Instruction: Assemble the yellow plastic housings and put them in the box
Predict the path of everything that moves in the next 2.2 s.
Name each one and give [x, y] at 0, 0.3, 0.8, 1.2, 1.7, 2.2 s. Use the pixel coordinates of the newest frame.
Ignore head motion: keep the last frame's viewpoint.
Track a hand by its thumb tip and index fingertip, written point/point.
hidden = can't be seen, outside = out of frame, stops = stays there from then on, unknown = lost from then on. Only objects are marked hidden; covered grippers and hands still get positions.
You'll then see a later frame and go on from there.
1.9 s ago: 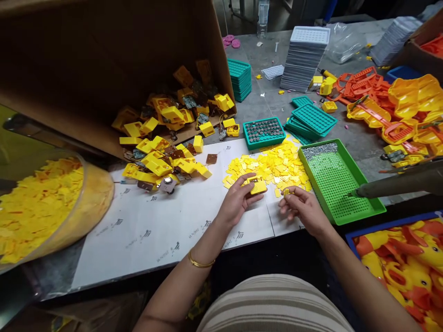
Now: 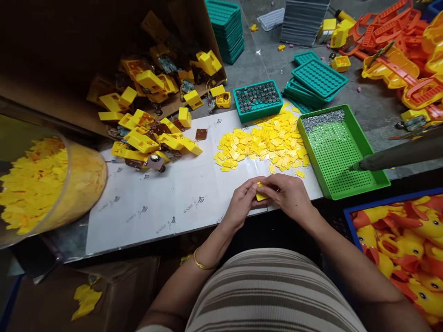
yellow plastic housing: [261, 192] [258, 187] [256, 187] [271, 194] [299, 189] [299, 185]
grey electric screwdriver: [408, 154] [408, 154] [408, 154] [430, 125] outside [441, 76]
left hand: [260, 183]/[264, 180] [254, 180]/[257, 177] [256, 185]/[259, 181] [277, 190]/[274, 185] [309, 185]/[303, 185] [309, 179]/[303, 182]
right hand: [261, 186]/[262, 185] [282, 156]/[284, 140] [297, 171]/[291, 152] unknown

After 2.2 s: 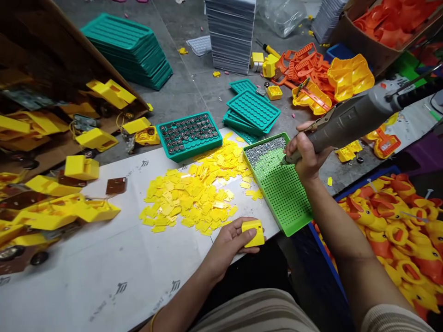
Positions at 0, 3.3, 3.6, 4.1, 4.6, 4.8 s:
yellow plastic housing: [101, 211] [90, 272] outside [129, 305] [164, 276] [171, 274]
grey electric screwdriver: [346, 123] hidden hidden hidden [262, 282] [262, 282]
small wired circuit board: [116, 186] [99, 244] [81, 314] [121, 271] [160, 250] [161, 251]
left hand: [260, 229]/[258, 224] [42, 279]/[103, 259] outside [103, 312]/[128, 289] [136, 287]/[161, 254] [143, 289]/[162, 255]
right hand: [301, 133]/[302, 130] [167, 272]/[165, 258] [100, 287]/[87, 296] [124, 305]/[141, 282] [176, 272]/[179, 256] [183, 263]/[179, 257]

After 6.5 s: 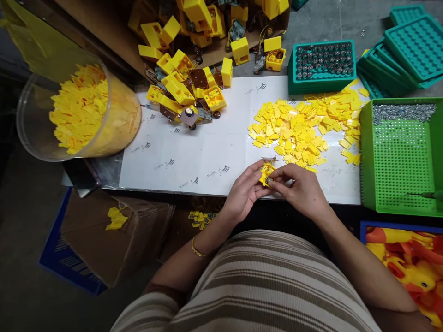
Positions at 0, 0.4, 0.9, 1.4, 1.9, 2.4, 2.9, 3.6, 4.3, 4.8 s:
yellow plastic housing: [267, 174] [265, 178] [267, 181] [266, 182] [272, 201] [271, 198] [268, 187] [271, 189] [270, 196] [272, 201]
small wired circuit board: [269, 160] [267, 164] [274, 168] [274, 170] [285, 180] [287, 182] [269, 197] [271, 204] [271, 218] [274, 208]
left hand: [262, 172]/[266, 162] [264, 172]/[264, 167] [267, 180]/[273, 169] [277, 191]/[274, 173] [283, 208]/[285, 197] [282, 188]/[281, 189] [267, 178]/[272, 175] [275, 189]/[277, 180] [274, 206]/[276, 186] [271, 212]/[280, 190]
right hand: [270, 183]/[270, 180] [271, 185]/[270, 181] [272, 187]/[273, 187] [299, 176]/[293, 169] [283, 181]/[277, 170] [287, 179]/[284, 171] [279, 199]/[272, 198] [280, 212]/[268, 211] [288, 225]/[273, 218] [289, 211]/[284, 205]

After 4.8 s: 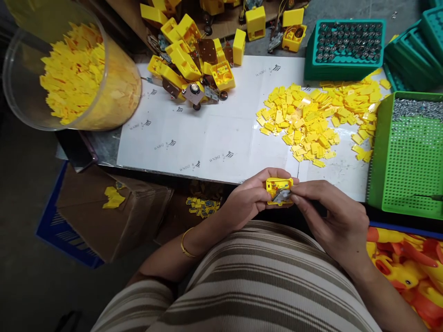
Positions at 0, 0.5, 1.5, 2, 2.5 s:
yellow plastic housing: [279, 190] [279, 190] [312, 174] [341, 176] [339, 175]
grey electric screwdriver: [436, 197] [436, 197] outside outside outside
small wired circuit board: [280, 196] [279, 191] [312, 175] [341, 176] [339, 175]
left hand: [277, 201]/[288, 179] [282, 196]/[291, 179] [320, 174]/[320, 163] [352, 178]/[347, 170] [348, 176]/[344, 170]
right hand: [296, 202]/[292, 194] [291, 195]/[282, 187] unknown

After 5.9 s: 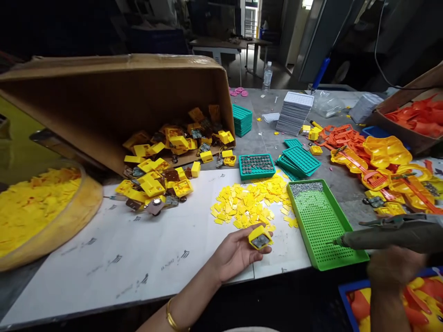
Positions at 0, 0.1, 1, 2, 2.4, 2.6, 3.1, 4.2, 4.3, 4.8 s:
yellow plastic housing: [260, 239] [257, 241] [243, 242] [227, 220] [227, 217] [228, 219] [233, 223] [235, 230] stops
button cell batteries: hidden hidden hidden [250, 171] [233, 212] [236, 217] [238, 220] [240, 228] [240, 227] [244, 216]
left hand: [255, 231]/[264, 226] [255, 236]/[261, 226] [243, 249]/[249, 229] [231, 221]/[229, 212] [228, 217]/[228, 209] [233, 220]/[231, 211] [236, 224]/[235, 215] [239, 230]/[237, 222] [238, 230]/[237, 222] [234, 226]/[235, 223]

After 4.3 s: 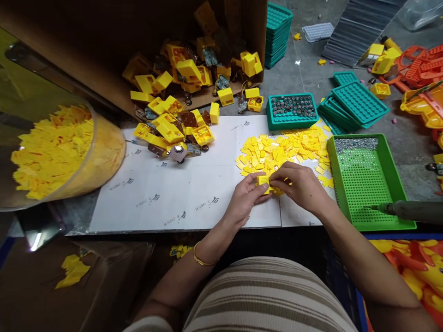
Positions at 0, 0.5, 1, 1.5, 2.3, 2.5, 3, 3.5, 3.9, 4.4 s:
yellow plastic housing: [264, 184] [261, 184] [264, 190] [259, 192] [265, 196] [265, 195] [254, 194] [255, 195] [261, 200] [259, 199]
button cell batteries: [271, 181] [276, 170] [276, 175] [263, 189] [260, 190] [260, 190] [258, 190] [259, 192] [266, 196] hidden
left hand: [269, 184]/[266, 175] [264, 179]/[264, 176] [271, 186]/[270, 182] [260, 187]/[262, 183] [268, 193]/[273, 185] [270, 193]/[271, 184] [252, 192]/[255, 185] [255, 193]/[258, 186] [263, 198]/[266, 191] [266, 200]/[264, 190]
right hand: [272, 182]/[271, 185] [283, 173]/[280, 171] [280, 179]/[282, 172] [282, 179]/[274, 181] [274, 196]/[268, 197] [275, 196]/[271, 198] [277, 205]/[269, 207] [278, 200]/[276, 199] [273, 198]/[271, 198] [269, 202]/[267, 203]

